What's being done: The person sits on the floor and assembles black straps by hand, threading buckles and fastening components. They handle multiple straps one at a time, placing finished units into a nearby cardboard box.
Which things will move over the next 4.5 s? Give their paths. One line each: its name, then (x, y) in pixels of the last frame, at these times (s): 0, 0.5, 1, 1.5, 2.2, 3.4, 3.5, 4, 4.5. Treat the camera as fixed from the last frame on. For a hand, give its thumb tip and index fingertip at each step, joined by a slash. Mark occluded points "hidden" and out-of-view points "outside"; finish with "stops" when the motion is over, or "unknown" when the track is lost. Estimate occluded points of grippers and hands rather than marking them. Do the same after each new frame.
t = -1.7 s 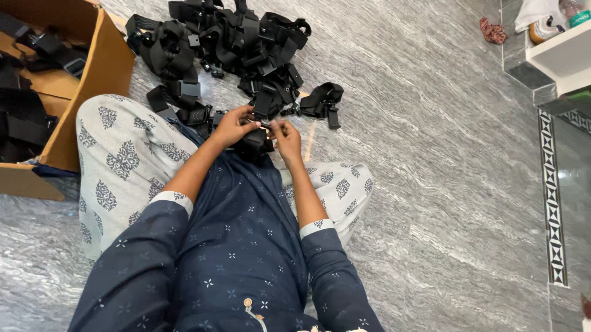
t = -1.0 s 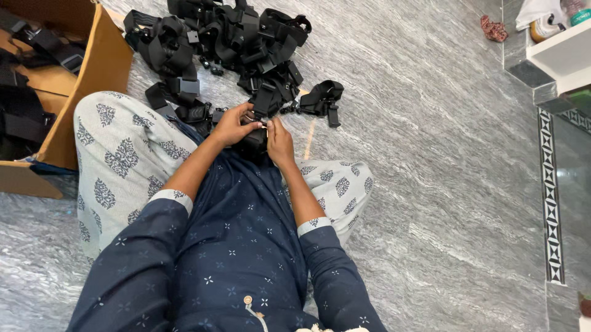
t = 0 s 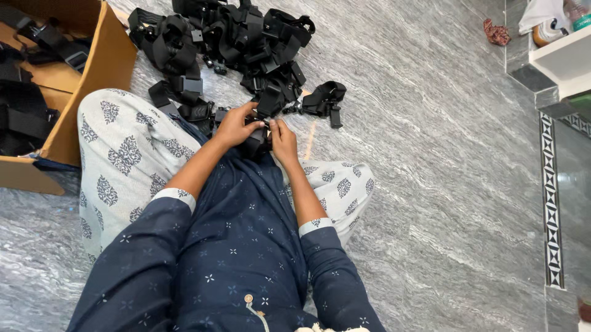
black head strap with phone clamp: (259, 134) (258, 135) (259, 134) (259, 134) (264, 139) (235, 97) (225, 84) (11, 73) (13, 60)
left hand: (262, 125)/(259, 105) (262, 121)/(257, 107) (263, 124)/(259, 106) (262, 123)/(255, 107) (266, 139)/(268, 119) (238, 80)/(236, 72) (219, 62)/(214, 51) outside (43, 66)/outside
right hand: (272, 121)/(271, 129) (268, 125)/(269, 123) (272, 123)/(274, 125) (270, 123)/(273, 121) (279, 121)/(287, 110) (281, 120)/(283, 111) (280, 120)/(282, 112) (274, 122)/(277, 113) (271, 123)/(274, 115)

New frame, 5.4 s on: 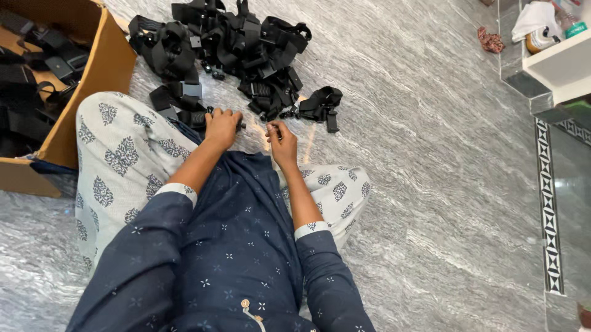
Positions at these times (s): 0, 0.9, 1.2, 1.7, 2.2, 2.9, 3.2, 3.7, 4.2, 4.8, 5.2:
black head strap with phone clamp: (199, 117) (221, 108) (238, 118) (240, 121) (247, 126) (255, 140) stops
left hand: (232, 126)/(239, 117) (228, 93)/(223, 89) (246, 109)/(240, 101) (264, 136)/(263, 112) (265, 137)/(267, 120) (264, 135)/(267, 133) (262, 132)/(266, 133) (261, 132)/(263, 129) (261, 134)/(262, 132) (260, 134)/(263, 133) (259, 130)/(262, 128)
right hand: (269, 126)/(268, 125) (275, 124)/(273, 121) (260, 133)/(272, 113) (280, 122)/(278, 117) (298, 118)/(294, 119) (297, 117)/(295, 129) (296, 118)/(292, 124) (300, 120)/(298, 114) (295, 119)/(297, 113) (292, 117)/(291, 114) (288, 120)/(290, 109)

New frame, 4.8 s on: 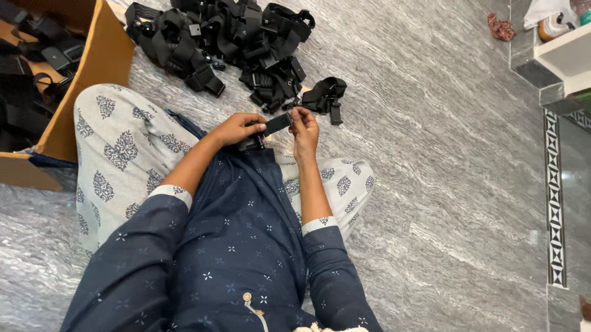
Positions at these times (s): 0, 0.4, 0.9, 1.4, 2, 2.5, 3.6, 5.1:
black head strap with phone clamp: (259, 136) (259, 132) (259, 135) (258, 134) (260, 136) (260, 134) (266, 126) (263, 129)
left hand: (263, 128)/(267, 127) (263, 124)/(265, 122) (265, 128)/(264, 126) (264, 127)/(263, 125) (266, 131)/(265, 125) (266, 129)/(266, 122) (264, 137)/(266, 115) (263, 143)/(263, 120)
right hand: (295, 110)/(294, 107) (292, 113)/(294, 102) (298, 112)/(305, 106) (297, 113)/(300, 107) (294, 115)/(297, 113) (292, 112)/(286, 110) (299, 112)/(295, 118) (276, 119)/(296, 110)

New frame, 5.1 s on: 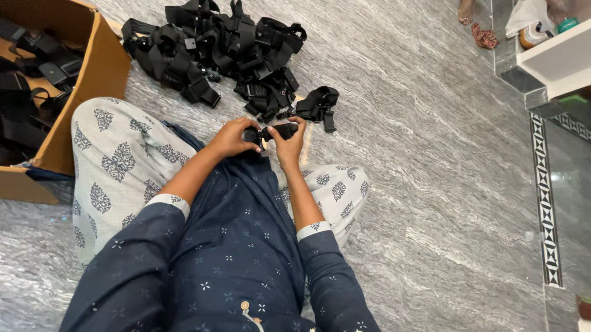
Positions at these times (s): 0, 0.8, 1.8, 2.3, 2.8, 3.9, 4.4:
black head strap with phone clamp: (258, 138) (258, 141) (254, 142) (258, 148) (259, 151) (251, 142) (250, 141)
left hand: (258, 152)/(258, 129) (261, 150)/(258, 129) (255, 126)/(256, 123) (264, 149)/(264, 137) (266, 148)/(268, 134) (250, 120)/(249, 117) (250, 118)/(250, 117)
right hand: (270, 128)/(290, 119) (272, 130)/(294, 120) (284, 126)/(289, 122) (287, 124)/(290, 118) (287, 123)/(278, 113) (260, 136)/(263, 132) (258, 133)/(263, 134)

